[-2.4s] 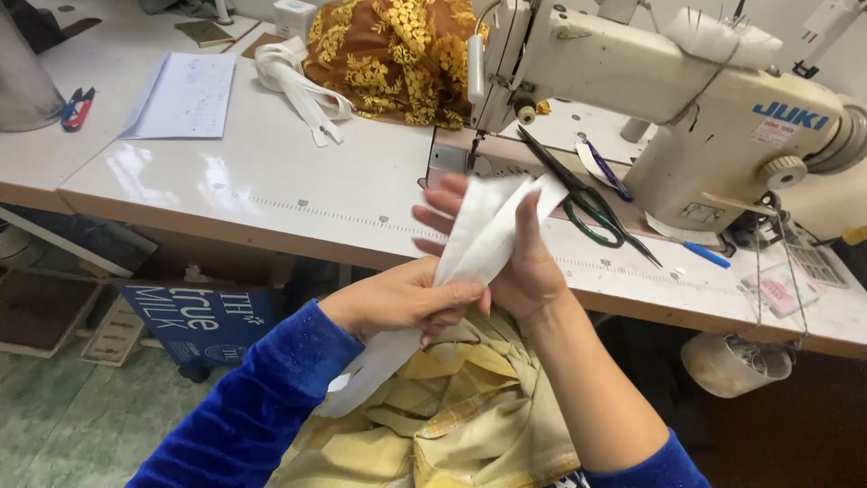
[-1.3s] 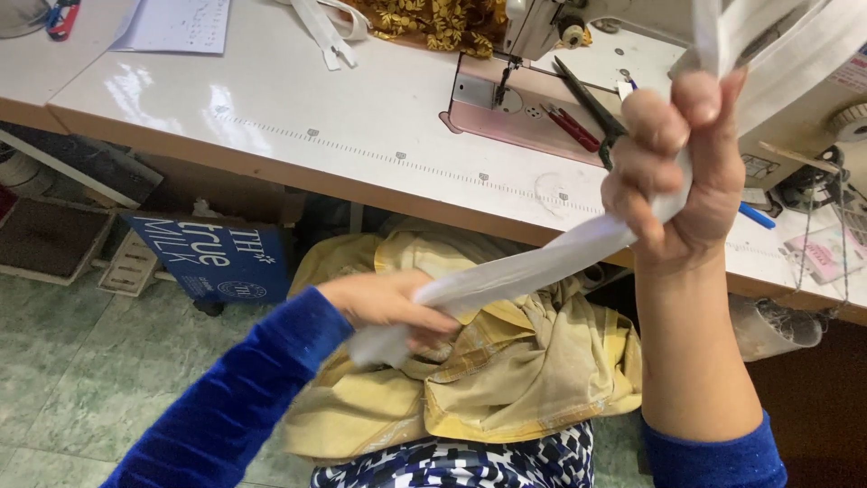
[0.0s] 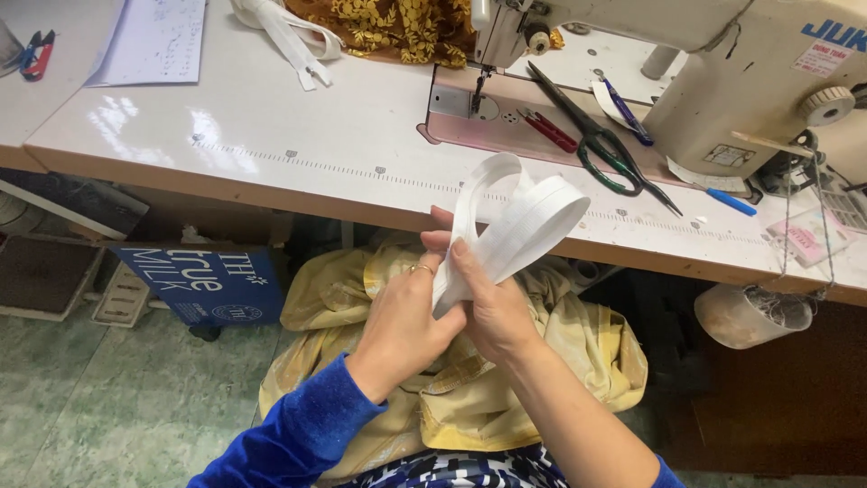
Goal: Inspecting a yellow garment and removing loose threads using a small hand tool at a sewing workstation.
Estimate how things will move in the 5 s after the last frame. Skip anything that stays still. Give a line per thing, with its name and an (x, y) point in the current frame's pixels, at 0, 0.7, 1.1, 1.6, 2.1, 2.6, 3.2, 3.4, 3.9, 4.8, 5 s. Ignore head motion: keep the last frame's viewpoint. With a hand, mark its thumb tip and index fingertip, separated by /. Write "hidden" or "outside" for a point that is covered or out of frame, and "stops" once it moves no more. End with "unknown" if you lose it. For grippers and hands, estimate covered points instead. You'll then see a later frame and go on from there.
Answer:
long white zipper tape: (499, 233) (423, 251) (456, 315) (460, 309) (461, 304) (443, 257) (451, 268) (449, 273) (437, 238) (405, 157) (404, 126)
left hand: (463, 307)/(444, 273) (410, 281)/(398, 299) (463, 354)/(467, 322) (461, 332)/(462, 304) (457, 299)/(461, 267) (434, 257)/(419, 236) (472, 308)/(461, 289) (458, 314)/(464, 280) (435, 275)/(437, 241) (322, 175)/(319, 131) (322, 137)/(314, 143)
right hand: (456, 235)/(427, 231) (517, 272)/(496, 240) (452, 291)/(433, 256) (413, 295)/(430, 270) (439, 324)/(428, 299) (471, 292)/(453, 272) (433, 328)/(440, 280) (443, 321)/(443, 297) (449, 283)/(469, 291) (507, 160)/(521, 183) (510, 115)/(512, 134)

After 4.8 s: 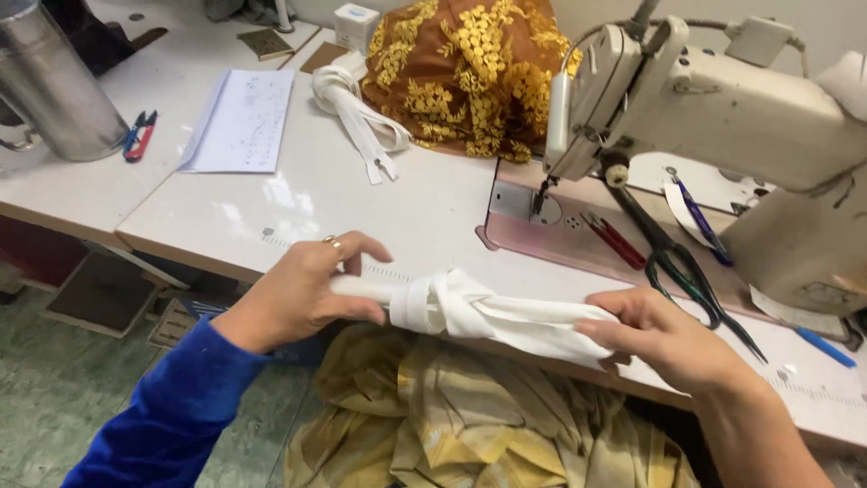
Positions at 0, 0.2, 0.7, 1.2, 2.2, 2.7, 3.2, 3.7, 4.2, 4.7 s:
long white zipper tape: (467, 309) (471, 276) outside hidden hidden hidden hidden hidden hidden hidden
yellow patterned garment: (467, 420) (467, 420) (467, 420) (467, 420) (558, 485) outside (593, 480) outside outside outside
left hand: (382, 322)/(383, 265) (387, 289)/(378, 283) (289, 21)/(294, 39) unknown
right hand: (578, 331)/(591, 354) (584, 276)/(584, 292) (534, 230)/(519, 244) (558, 226)/(556, 249) outside/(693, 486) outside outside outside outside outside

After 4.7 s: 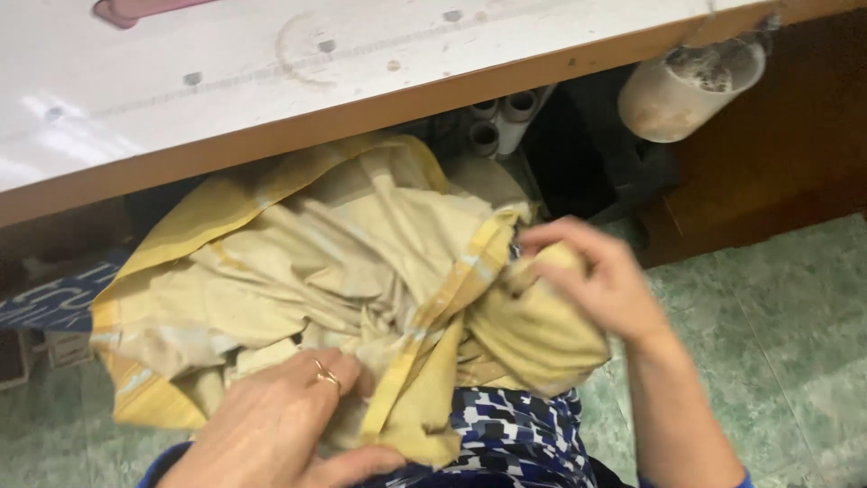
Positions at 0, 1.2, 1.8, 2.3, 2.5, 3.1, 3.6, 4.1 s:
left hand: (401, 455)/(353, 401) (193, 281)/(230, 225) (298, 306)/(322, 280) (258, 282)/(222, 336) (258, 287)/(227, 342) (241, 250)/(213, 304) (254, 210)/(269, 236) (358, 190)/(350, 217)
right hand: (530, 271)/(520, 245) (558, 192)/(552, 182) (567, 193)/(554, 186) (541, 188)/(573, 221) (539, 188)/(578, 218) (530, 162)/(559, 195) (458, 255)/(450, 294) (402, 268)/(408, 312)

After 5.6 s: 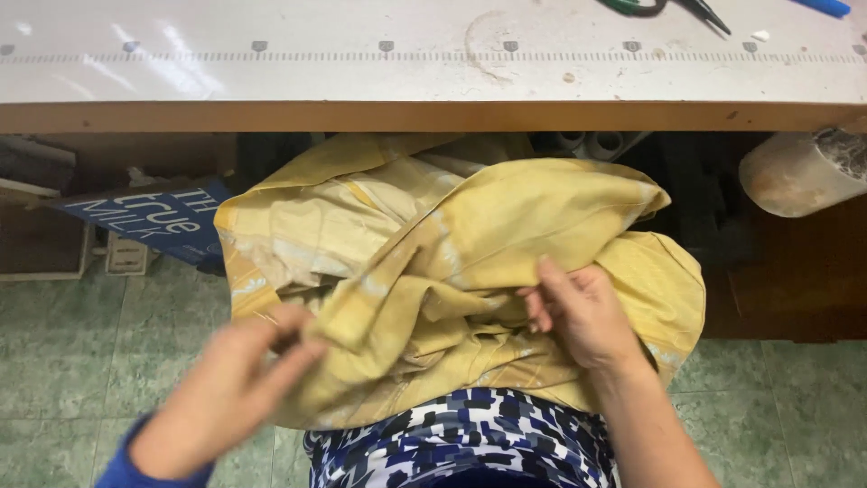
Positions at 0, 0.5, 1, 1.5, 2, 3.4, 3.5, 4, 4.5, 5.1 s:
yellow patterned garment: (454, 278) (459, 277) (449, 271) (455, 274) (424, 275) (481, 278) (474, 274) (496, 265) (465, 269) (462, 267)
left hand: (318, 347)/(320, 355) (317, 160)/(324, 154) (350, 306)/(316, 245) (212, 252)/(251, 235) (237, 294)/(213, 291) (348, 278)/(356, 254) (326, 259)/(333, 240) (342, 136)/(343, 117) (359, 325)/(302, 277) (231, 181)/(247, 166)
right hand: (540, 263)/(535, 311) (700, 209)/(681, 221) (693, 232)/(679, 252) (630, 284)/(622, 307) (568, 251)/(578, 225) (743, 221)/(734, 220) (748, 221)/(737, 222) (753, 218)/(741, 214) (546, 198)/(564, 133) (727, 209)/(703, 185)

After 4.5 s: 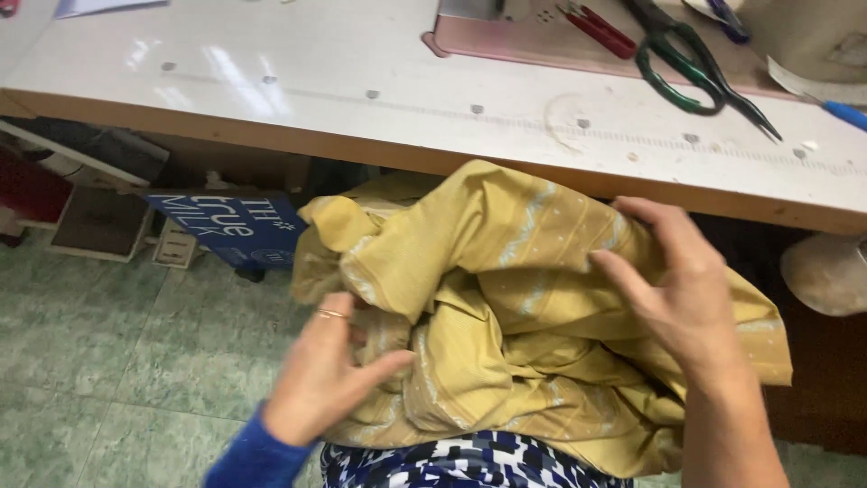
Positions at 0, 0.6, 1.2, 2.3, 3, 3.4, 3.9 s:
yellow patterned garment: (515, 312) (520, 308) (481, 327) (473, 315) (480, 313) (471, 310) (457, 310)
left hand: (407, 347)/(359, 294) (350, 204)/(368, 195) (355, 382)/(358, 378) (380, 376)/(357, 362) (404, 326)/(395, 319) (409, 322)/(403, 310) (398, 323)/(408, 305)
right hand: (600, 259)/(623, 206) (769, 297)/(748, 271) (647, 354)/(629, 351) (499, 384)/(499, 367) (558, 306)/(565, 313) (427, 328)/(417, 312) (426, 313)/(419, 310)

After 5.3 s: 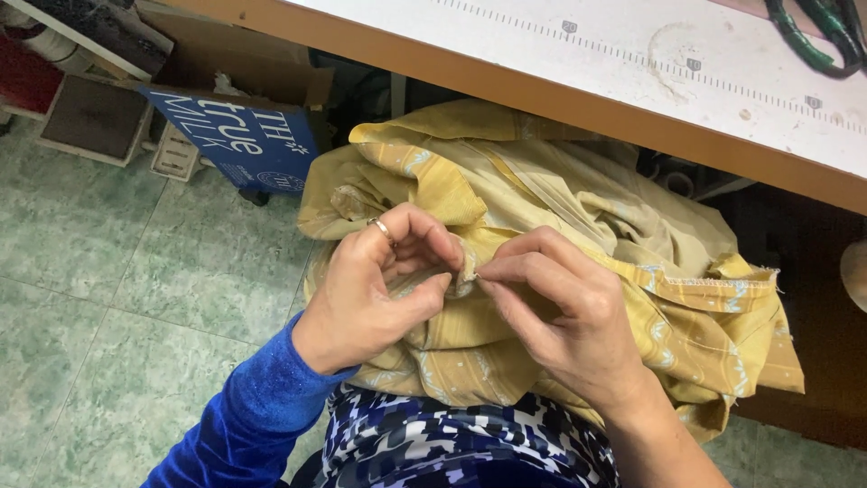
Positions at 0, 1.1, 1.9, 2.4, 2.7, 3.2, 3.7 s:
yellow patterned garment: (522, 271) (545, 278) (559, 277) (553, 275) stops
left hand: (444, 282)/(448, 261) (478, 301)/(466, 291) (464, 264)/(459, 261) (482, 278)/(451, 276) (489, 280)/(458, 267) (474, 263)/(459, 271) (479, 274)/(461, 271)
right hand: (482, 279)/(480, 276) (535, 228)/(535, 236) (557, 213)/(555, 221) (549, 220)/(547, 226) (548, 223)/(543, 227) (546, 224)/(540, 230) (542, 223)/(534, 226)

